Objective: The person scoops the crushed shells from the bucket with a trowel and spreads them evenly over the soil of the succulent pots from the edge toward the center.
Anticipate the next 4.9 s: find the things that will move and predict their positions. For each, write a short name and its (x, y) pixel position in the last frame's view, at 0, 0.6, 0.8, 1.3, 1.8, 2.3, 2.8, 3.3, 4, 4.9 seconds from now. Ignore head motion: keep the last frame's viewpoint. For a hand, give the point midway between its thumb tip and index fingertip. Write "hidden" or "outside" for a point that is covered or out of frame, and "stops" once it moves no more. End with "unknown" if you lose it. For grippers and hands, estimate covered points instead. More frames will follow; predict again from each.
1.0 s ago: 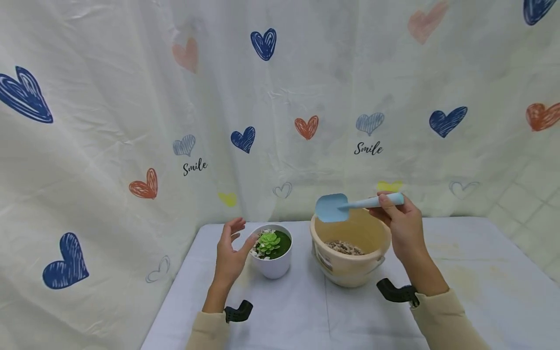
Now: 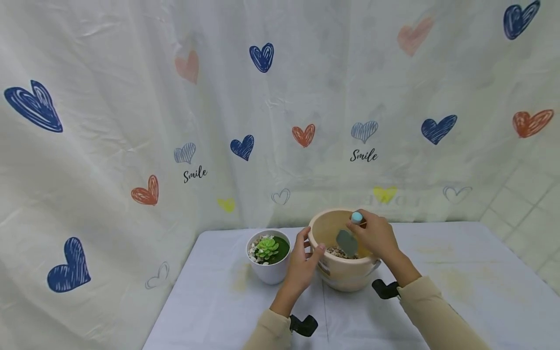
light blue trowel: (352, 232) (350, 233) (351, 234) (348, 241) (348, 242) (347, 244) (346, 243) (348, 241) (348, 233) (361, 226)
right hand: (357, 222) (356, 224) (357, 226) (357, 229) (356, 229) (354, 229) (356, 226) (361, 220) (369, 212) (389, 210)

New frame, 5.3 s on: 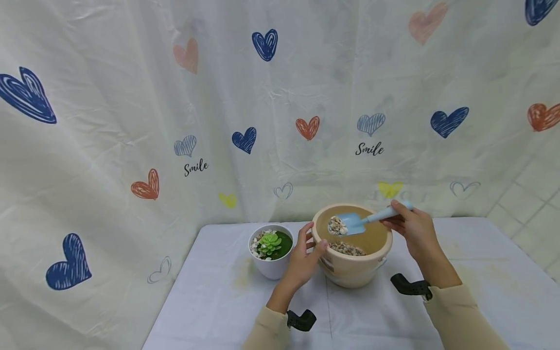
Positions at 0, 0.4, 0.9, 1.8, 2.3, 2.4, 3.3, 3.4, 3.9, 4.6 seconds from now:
light blue trowel: (367, 220) (350, 213) (326, 217) (315, 222) (313, 223) (313, 223) (311, 221) (311, 221) (309, 219) (306, 217)
left hand: (327, 232) (286, 222) (255, 231) (272, 244) (272, 245) stops
right hand: (399, 203) (382, 195) (354, 202) (339, 208) (334, 209) (334, 209) (331, 207) (331, 207) (329, 208) (326, 208)

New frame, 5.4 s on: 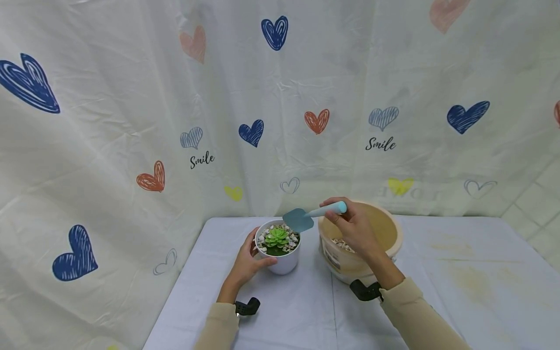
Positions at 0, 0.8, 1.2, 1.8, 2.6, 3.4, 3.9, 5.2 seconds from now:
light blue trowel: (312, 214) (350, 203) (377, 216) (371, 225) (365, 233) (363, 235) (363, 235) (361, 230)
left hand: (276, 242) (272, 238) (275, 225) (339, 237) (338, 232) stops
right hand: (333, 208) (384, 193) (401, 201) (377, 214) (372, 219) (372, 221) (370, 220) (382, 205)

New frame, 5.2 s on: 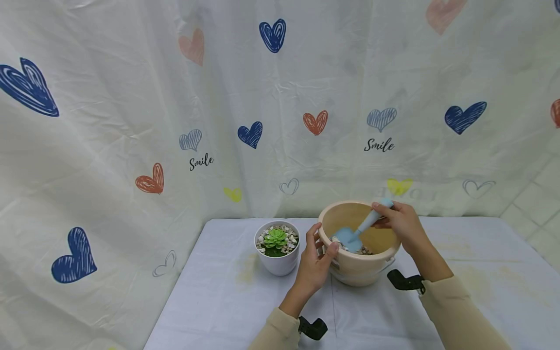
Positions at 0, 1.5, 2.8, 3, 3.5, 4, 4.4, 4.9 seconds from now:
light blue trowel: (360, 230) (375, 213) (324, 211) (320, 211) (315, 212) (316, 216) stops
left hand: (335, 233) (301, 231) (283, 238) (283, 239) (280, 238) (277, 242) stops
right hand: (381, 206) (412, 199) (358, 199) (353, 199) (346, 200) stops

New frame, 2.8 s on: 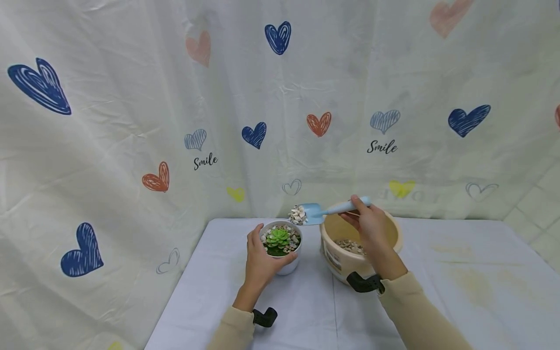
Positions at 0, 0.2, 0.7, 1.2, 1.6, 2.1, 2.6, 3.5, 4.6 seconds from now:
left hand: (286, 238) (286, 238) (282, 238) (279, 242) (278, 242) (276, 241) stops
right hand: (360, 200) (356, 199) (349, 201) stops

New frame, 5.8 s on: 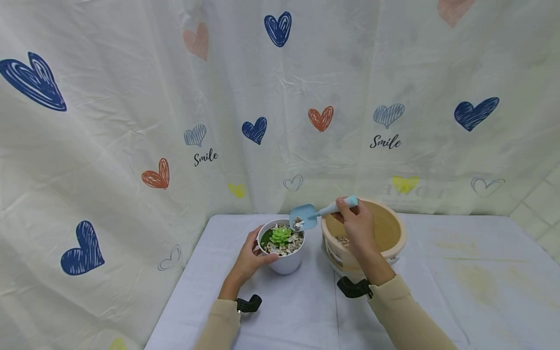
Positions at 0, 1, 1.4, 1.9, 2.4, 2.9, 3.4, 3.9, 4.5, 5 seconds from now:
light blue trowel: (320, 213) (319, 212) (319, 211) (321, 210) (318, 210) (318, 209) (319, 209) (328, 203) (377, 219) (370, 224)
left hand: (279, 239) (275, 234) (278, 235) (284, 238) (281, 237) (275, 234) (271, 231) (269, 228) (319, 229) (337, 223)
right hand: (346, 200) (341, 200) (343, 200) (343, 199) (339, 199) (340, 198) (340, 199) (357, 193) (393, 201) (376, 212)

